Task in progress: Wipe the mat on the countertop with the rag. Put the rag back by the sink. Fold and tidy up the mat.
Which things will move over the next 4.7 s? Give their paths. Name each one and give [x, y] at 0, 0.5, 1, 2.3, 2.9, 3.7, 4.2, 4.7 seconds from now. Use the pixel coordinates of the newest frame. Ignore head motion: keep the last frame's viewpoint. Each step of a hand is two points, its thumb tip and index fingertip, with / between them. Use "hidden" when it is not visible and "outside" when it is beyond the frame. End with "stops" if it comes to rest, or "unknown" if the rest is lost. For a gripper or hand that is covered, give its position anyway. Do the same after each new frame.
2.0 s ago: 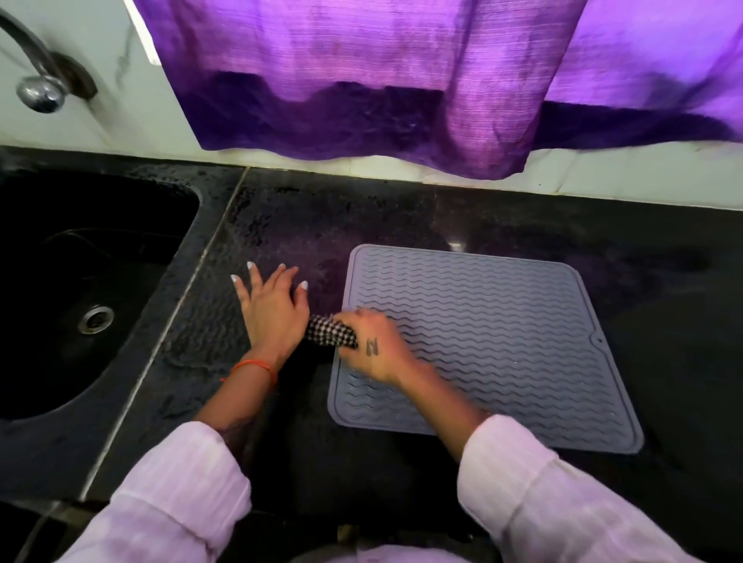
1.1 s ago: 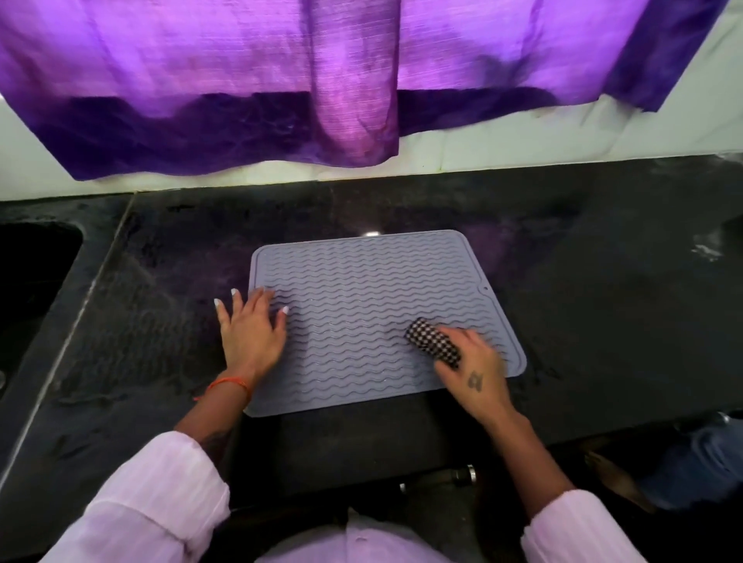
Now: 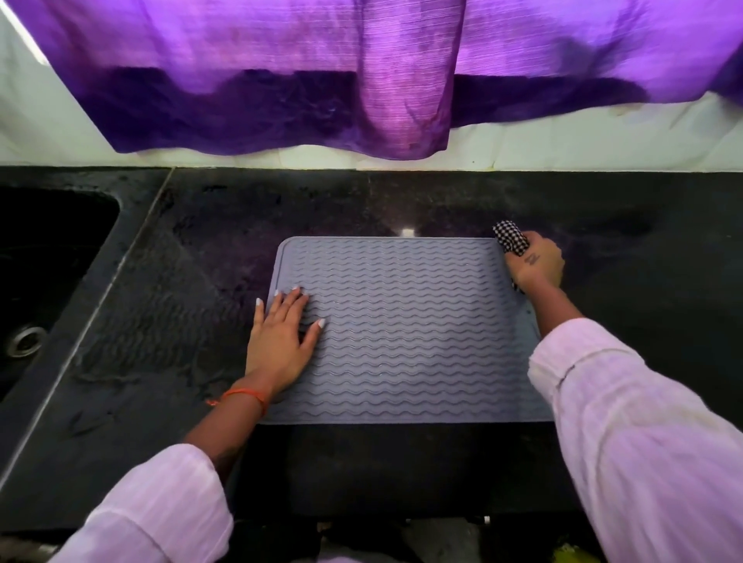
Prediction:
black and white checkered rag: [513, 240] [332, 300] [145, 310] outside outside outside stops
left hand: [323, 320]/[306, 289] [289, 281]/[305, 287] [117, 309]/[124, 297] outside outside outside [171, 257]/[161, 248] [329, 299]/[314, 288]
right hand: [508, 252]/[517, 241] [317, 291]/[325, 284] [123, 293]/[117, 296] outside outside outside [235, 252]/[217, 253] [426, 301]/[399, 298]

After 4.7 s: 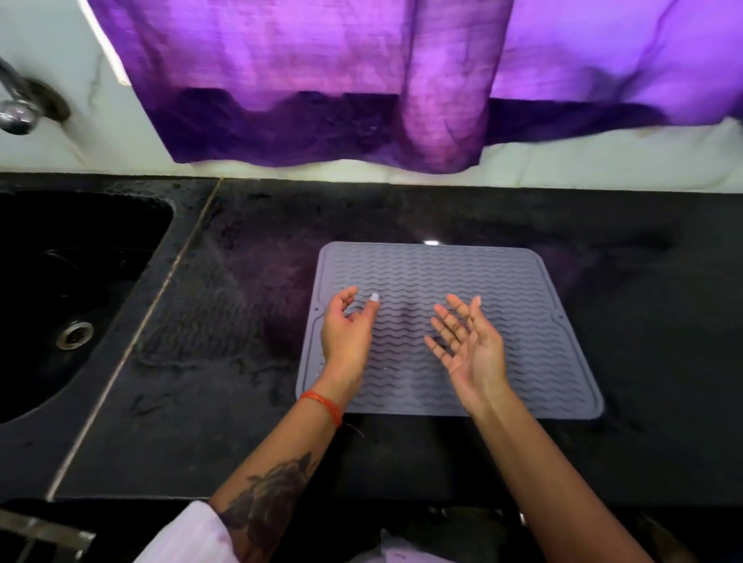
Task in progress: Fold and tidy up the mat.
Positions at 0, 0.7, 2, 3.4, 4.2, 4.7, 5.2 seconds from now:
gray silicone drying mat: [441, 323] [431, 325] [384, 322] [312, 300] [288, 328] [287, 336] [290, 321]
left hand: [375, 294]/[360, 285] [344, 283]/[321, 275] [308, 301]/[317, 305] [250, 339]/[228, 332] [166, 344]/[162, 342] [144, 302]/[183, 266] [181, 226]/[190, 204]
right hand: [468, 298]/[442, 296] [547, 300]/[558, 298] [310, 301]/[323, 288] [316, 262]/[301, 244] [319, 269]/[306, 259] [360, 311]/[345, 288] [351, 241]/[341, 232]

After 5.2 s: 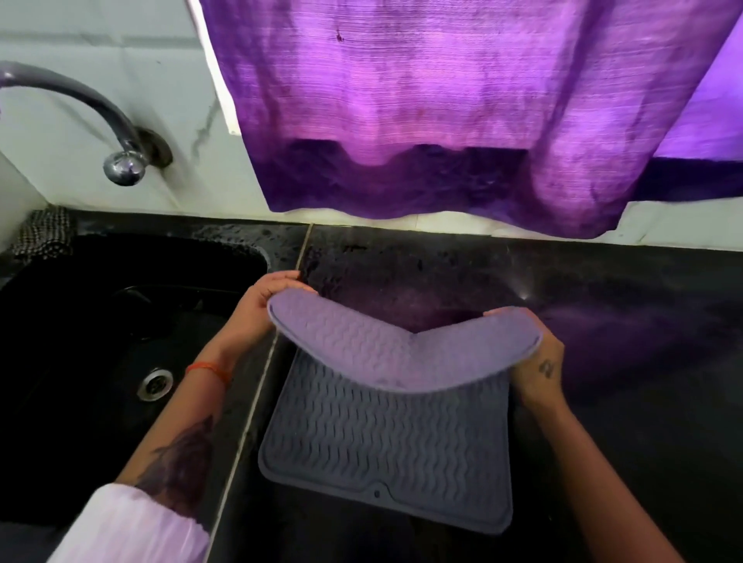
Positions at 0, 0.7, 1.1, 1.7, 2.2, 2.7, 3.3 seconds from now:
gray silicone drying mat: [395, 395] [382, 341] [382, 346] [378, 341] [375, 345] [375, 357] [373, 362]
left hand: [307, 303]/[321, 282] [295, 259]/[295, 266] [306, 266]/[302, 280] [299, 347]/[284, 338] [284, 357]/[271, 361] [282, 374]/[265, 387] [269, 399]/[251, 407]
right hand: [495, 327]/[490, 321] [458, 274]/[457, 272] [455, 279]/[458, 285] [452, 369]/[466, 351] [459, 374]/[472, 356] [456, 396]/[470, 380] [459, 422]/[475, 403]

